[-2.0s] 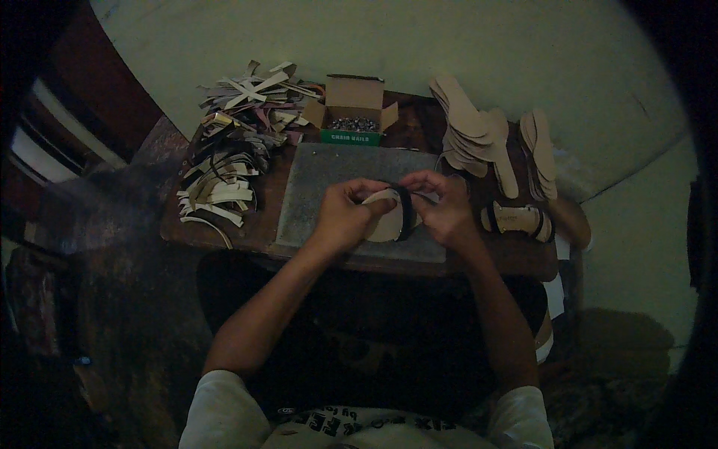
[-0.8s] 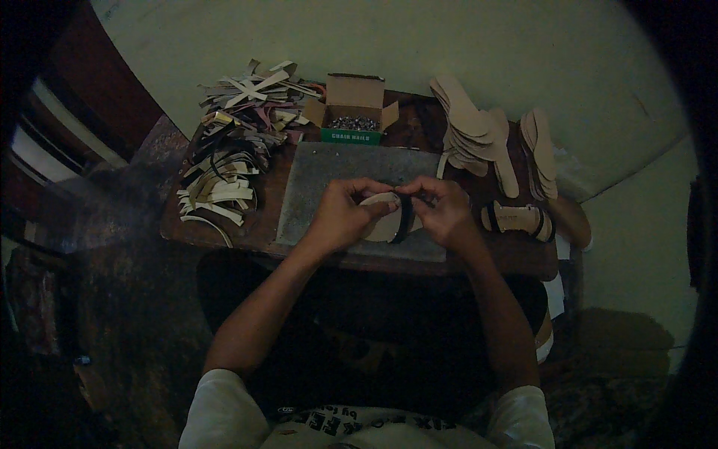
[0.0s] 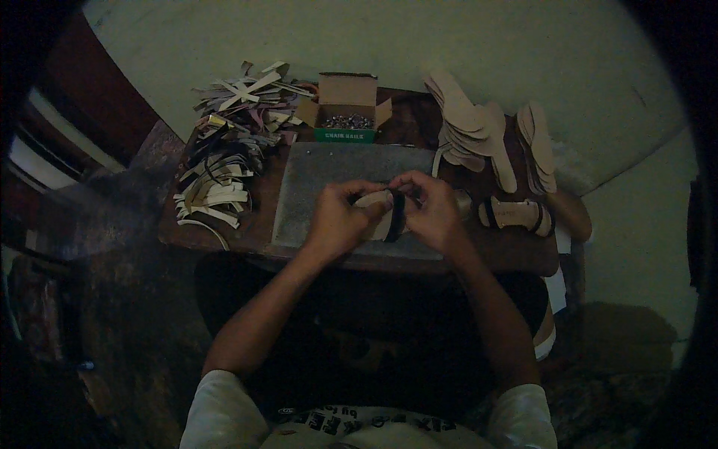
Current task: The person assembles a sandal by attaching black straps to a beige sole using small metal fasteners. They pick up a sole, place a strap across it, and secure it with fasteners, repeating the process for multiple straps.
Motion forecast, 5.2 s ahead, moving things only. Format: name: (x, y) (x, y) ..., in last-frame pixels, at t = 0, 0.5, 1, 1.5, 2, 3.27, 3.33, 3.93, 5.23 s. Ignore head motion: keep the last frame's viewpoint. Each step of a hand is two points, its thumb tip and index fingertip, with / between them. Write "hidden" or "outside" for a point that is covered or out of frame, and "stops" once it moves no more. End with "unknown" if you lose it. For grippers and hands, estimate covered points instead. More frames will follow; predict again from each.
beige sandal sole with black straps attached: (399, 214) (397, 209) (396, 206) (381, 194) (369, 186) (348, 138) (349, 138) (354, 142) (373, 154)
left hand: (389, 203)/(384, 192) (389, 194)/(382, 173) (384, 185)/(381, 184) (350, 163)/(348, 161) (336, 153)/(334, 155) (353, 161)/(355, 164) (355, 161)/(356, 163) (357, 164)/(358, 162) (384, 196)/(375, 167)
right hand: (402, 197)/(393, 183) (403, 191)/(399, 175) (404, 192)/(400, 174) (387, 213)/(393, 168) (383, 220)/(385, 171) (393, 198)/(396, 174) (393, 196)/(396, 173) (396, 195)/(394, 183) (392, 197)/(395, 192)

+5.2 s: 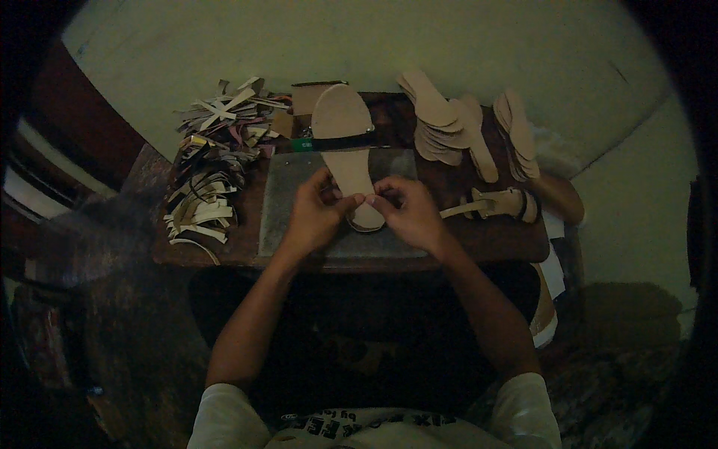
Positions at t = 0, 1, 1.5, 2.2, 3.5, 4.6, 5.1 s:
beige sandal sole with black straps attached: (348, 158) (309, 146) (325, 157) (366, 190) (378, 228) (384, 225) (371, 215)
black strap with beige underside: (457, 210) (427, 221) (415, 204) (434, 120) (370, 170) (371, 154) (371, 155)
left hand: (363, 199)/(352, 171) (323, 170)/(314, 157) (331, 173)/(327, 168) (357, 187)/(355, 182) (343, 179)/(339, 163) (363, 193)/(352, 172) (351, 183)/(339, 162)
right hand: (371, 198)/(374, 193) (423, 211)/(424, 196) (418, 214)/(420, 201) (441, 143)/(454, 129) (393, 180)/(396, 174) (393, 179)/(398, 180) (410, 165)/(411, 159)

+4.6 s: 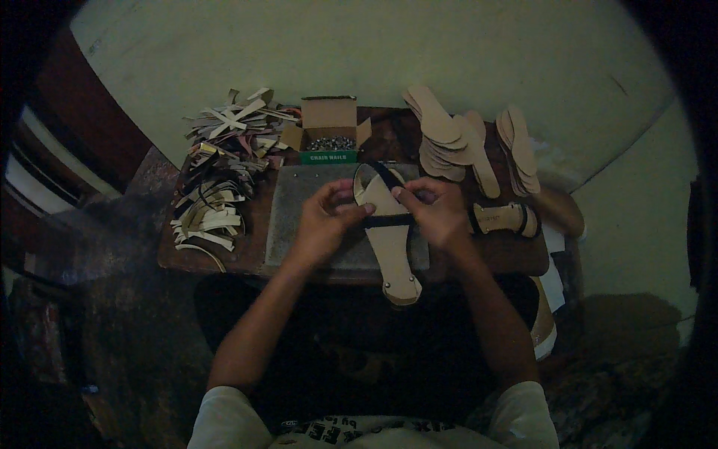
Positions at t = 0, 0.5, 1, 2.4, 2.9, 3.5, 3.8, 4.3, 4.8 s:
beige sandal sole with black straps attached: (388, 238) (376, 228) (383, 232) (399, 238) (389, 241) (410, 240) (398, 238) (373, 247) (369, 257)
black strap with beige underside: (379, 169) (379, 170) (372, 169) (389, 181) (380, 179) (390, 180) (388, 181) (385, 211) (397, 220)
left hand: (368, 207)/(358, 185) (358, 197)/(346, 175) (358, 201)/(348, 180) (362, 207)/(363, 187) (354, 200)/(354, 182) (369, 213)/(366, 188) (365, 209)/(360, 183) (360, 214)/(364, 191) (368, 220)/(371, 203)
right hand: (398, 193)/(403, 195) (414, 181)/(415, 174) (400, 187)/(399, 177) (406, 189)/(408, 175) (401, 190)/(402, 176) (410, 184)/(409, 177) (405, 187)/(405, 176) (400, 208)/(396, 196) (392, 212)/(388, 202)

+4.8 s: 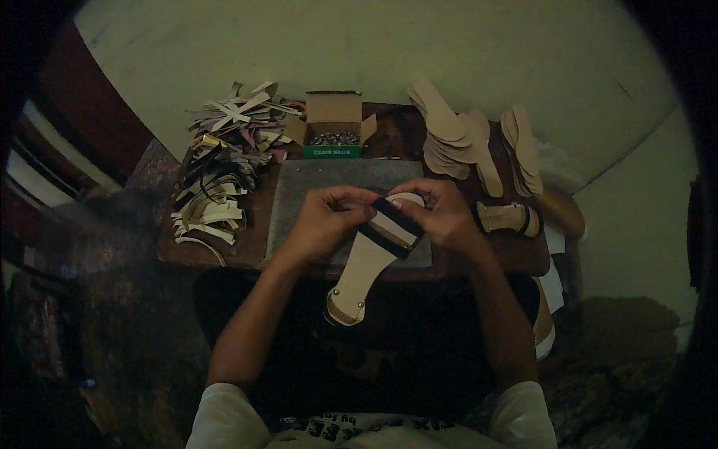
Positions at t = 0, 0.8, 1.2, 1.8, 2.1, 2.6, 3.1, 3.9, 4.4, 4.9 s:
beige sandal sole with black straps attached: (371, 254) (353, 246) (356, 249) (361, 258) (358, 259) (358, 254) (316, 215) (323, 216) (355, 247) (359, 257)
black strap with beige underside: (399, 217) (403, 207) (400, 213) (405, 181) (409, 231) (408, 212) (345, 142) (355, 144) (401, 177) (408, 173)
left hand: (370, 217)/(374, 199) (371, 218)/(378, 187) (378, 216)/(377, 203) (381, 227)/(380, 211) (374, 228)/(379, 215) (379, 221)/(377, 211) (311, 180)/(310, 169) (320, 181)/(315, 170) (364, 211)/(361, 202) (371, 219)/(368, 206)
right hand: (395, 208)/(391, 198) (400, 197)/(391, 186) (396, 202)/(386, 189) (399, 208)/(391, 201) (396, 208)/(387, 202) (396, 198)/(384, 193) (393, 191)/(386, 181) (382, 201)/(386, 199) (392, 200)/(395, 194) (387, 210)/(394, 181)

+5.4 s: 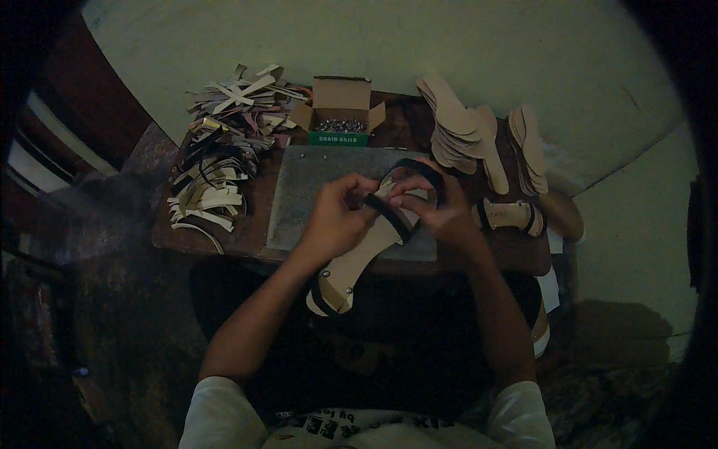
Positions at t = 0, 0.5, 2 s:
black strap with beige underside: (418, 166) (429, 187) (424, 212)
right hand: (396, 204)/(405, 163) (398, 198)/(398, 181) (388, 201)/(388, 190)

